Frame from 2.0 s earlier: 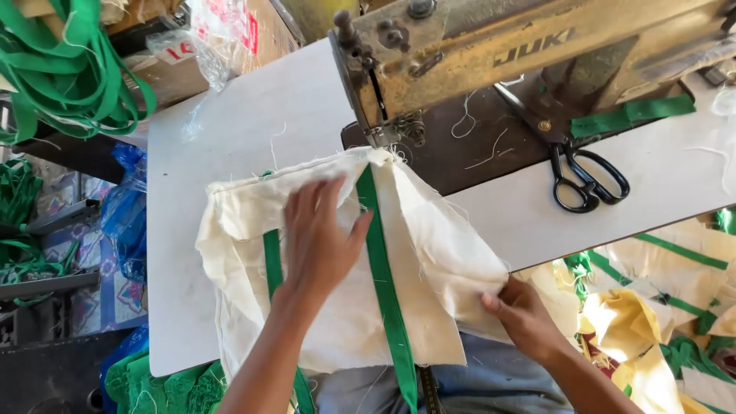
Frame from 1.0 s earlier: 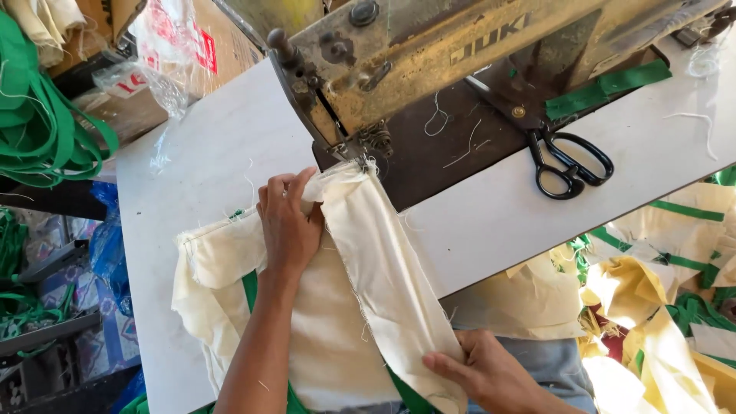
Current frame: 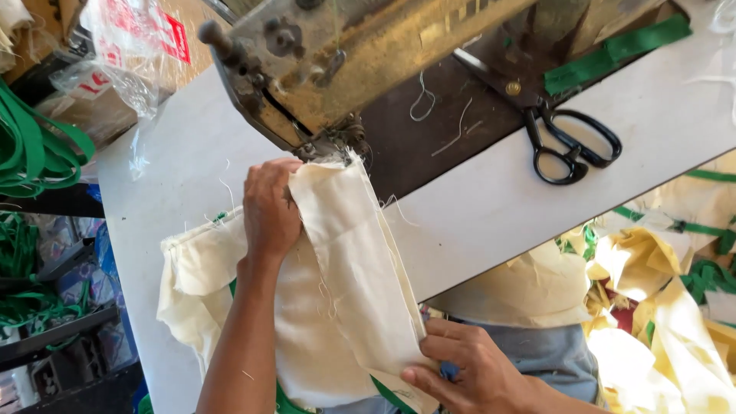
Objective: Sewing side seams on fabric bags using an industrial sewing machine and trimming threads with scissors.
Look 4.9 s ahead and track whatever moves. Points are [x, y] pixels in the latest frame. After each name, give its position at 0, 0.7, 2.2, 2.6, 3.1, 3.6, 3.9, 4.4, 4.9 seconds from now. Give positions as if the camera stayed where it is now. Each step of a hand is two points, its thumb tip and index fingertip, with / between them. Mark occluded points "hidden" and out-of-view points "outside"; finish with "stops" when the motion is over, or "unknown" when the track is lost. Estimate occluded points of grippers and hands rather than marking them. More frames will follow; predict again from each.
cream fabric bag with green handles: [301, 282] [319, 261] [318, 284] [311, 286] [304, 291] [294, 288] [295, 285] [292, 289] [290, 277]
left hand: [294, 181]/[303, 169] [293, 178]/[296, 163] [333, 197]/[343, 200] [334, 202]/[343, 201] [367, 226]/[356, 176] [365, 259]/[359, 190] [338, 226]/[339, 191] [353, 237]/[335, 202] [369, 336]/[362, 315]
right hand: [407, 371]/[441, 372] [340, 398]/[348, 389] [383, 239]/[377, 219] [382, 239]/[378, 199] [390, 248]/[374, 200] [401, 239]/[397, 226] [409, 238]/[397, 226] [405, 244]/[392, 223] [400, 300]/[409, 287]

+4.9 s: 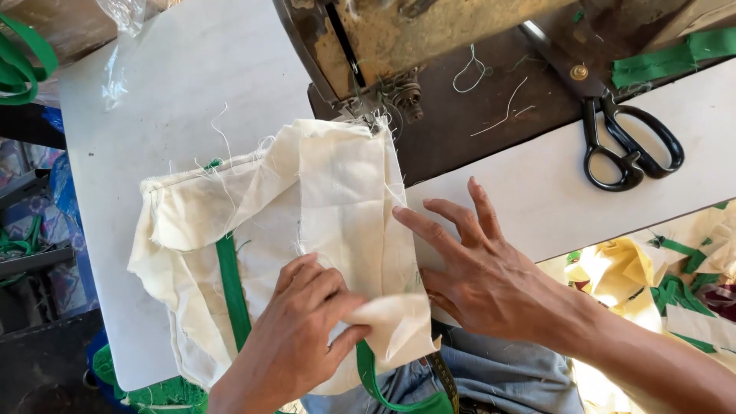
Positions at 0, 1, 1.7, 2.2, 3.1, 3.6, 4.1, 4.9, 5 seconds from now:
cream fabric bag with green handles: [290, 253] [288, 268] [287, 256] [287, 255] [276, 257] [283, 255] [274, 260] stops
left hand: [370, 327]/[365, 304] [312, 158]/[321, 109] [296, 155]/[324, 117] [300, 123]/[319, 118] [352, 179]/[366, 148] [358, 182]/[371, 152] stops
right hand: [412, 294]/[421, 280] [415, 296]/[406, 269] [416, 289]/[415, 274] [417, 298]/[410, 271] [412, 310]/[406, 271] [406, 128]/[438, 115] [436, 101]/[450, 98] [383, 192]/[381, 164] [385, 191]/[383, 163]

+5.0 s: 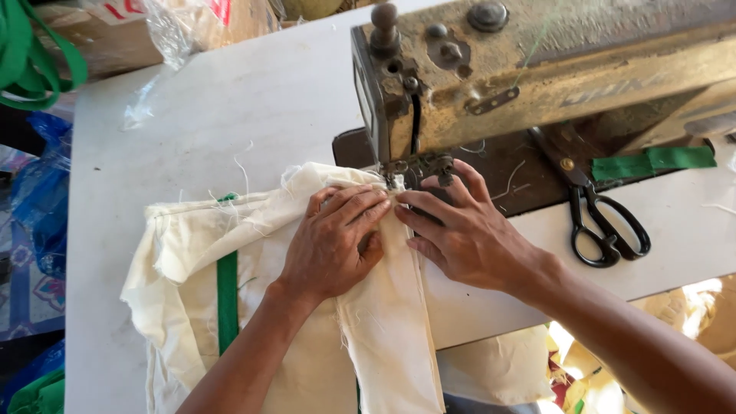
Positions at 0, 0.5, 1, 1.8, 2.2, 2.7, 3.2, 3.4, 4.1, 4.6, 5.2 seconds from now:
cream fabric bag with green handles: [287, 297] [301, 290] [339, 302] [369, 321] [379, 314] [387, 320] [373, 321] [368, 318] [380, 327] [358, 333] [315, 323]
left hand: [378, 231]/[395, 203] [380, 235]/[392, 208] outside/[446, 412] outside outside outside outside outside outside outside outside
right hand: [406, 240]/[405, 214] [448, 276]/[446, 261] outside outside outside [452, 396]/[453, 341] outside outside outside [449, 376]/[433, 307] [437, 363]/[423, 308]

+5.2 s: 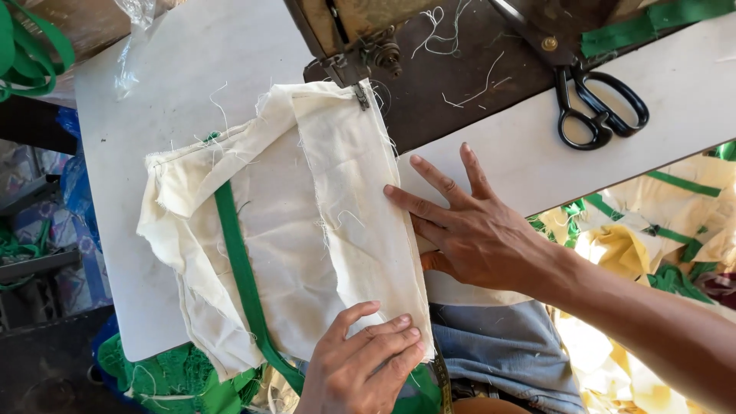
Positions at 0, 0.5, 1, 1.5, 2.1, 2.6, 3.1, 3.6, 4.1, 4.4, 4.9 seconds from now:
cream fabric bag with green handles: [287, 230] [282, 229] [277, 230] [282, 224] [271, 182] [264, 162] [274, 160] [269, 154] [261, 140] [261, 141] [274, 144]
left hand: [425, 346]/[423, 347] [419, 338]/[424, 344] [423, 334]/[413, 337] [371, 217]/[380, 188] [356, 178]/[367, 139] [325, 81]/[321, 55] [308, 54]/[289, 15] [357, 138]/[361, 119] [350, 123]/[359, 108] [366, 170]/[375, 148] [403, 229]/[390, 213]
right hand: [417, 262]/[396, 211] [418, 257]/[408, 224] [419, 256]/[407, 220] [427, 263]/[407, 219] [410, 220]/[386, 167] [396, 190]/[367, 138] [405, 181]/[377, 136] [401, 185]/[375, 135] [390, 172]/[367, 111] [407, 177]/[383, 137] [423, 232]/[416, 191]

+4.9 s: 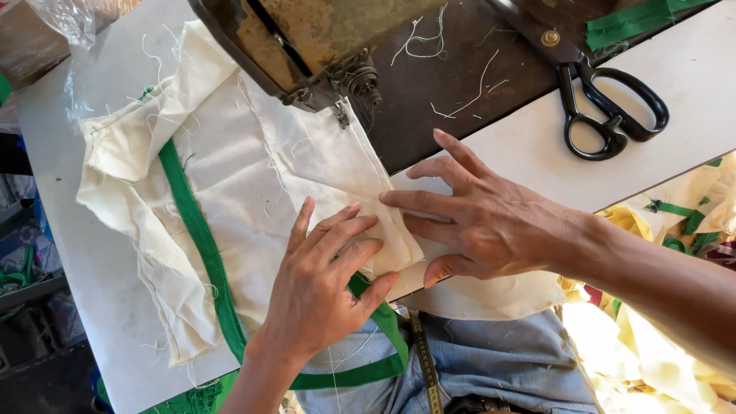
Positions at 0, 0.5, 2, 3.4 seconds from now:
cream fabric bag with green handles: [239, 190] [249, 192] [240, 198] [214, 179]
left hand: [397, 269]/[381, 252] [387, 262]/[386, 264] [396, 249]/[398, 256] [371, 242]/[379, 205]
right hand: [420, 278]/[408, 223] [436, 282]/[429, 239] [430, 295]/[417, 253] [435, 328]/[399, 255]

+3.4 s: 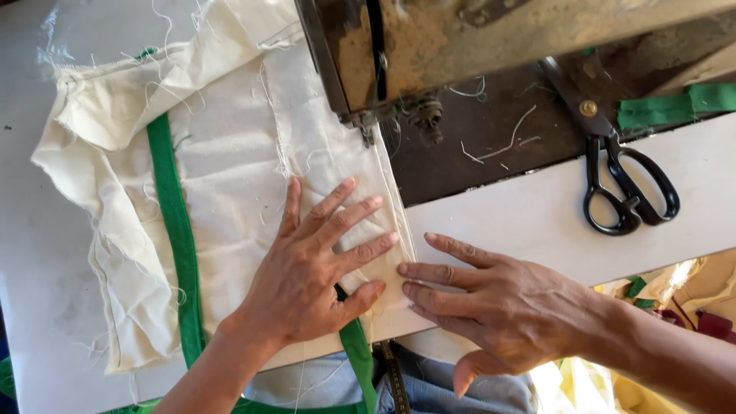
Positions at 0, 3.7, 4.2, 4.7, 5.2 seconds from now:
cream fabric bag with green handles: [224, 178] [188, 50] [170, 84] [21, 223] [102, 306]
black-handled tailor's scissors: [600, 133] [600, 133] [600, 133] [600, 133] [582, 161]
left hand: [384, 279]/[398, 240] [336, 119]/[328, 90] [337, 120]/[321, 66] [204, 190]/[164, 141] [303, 302]/[252, 227]

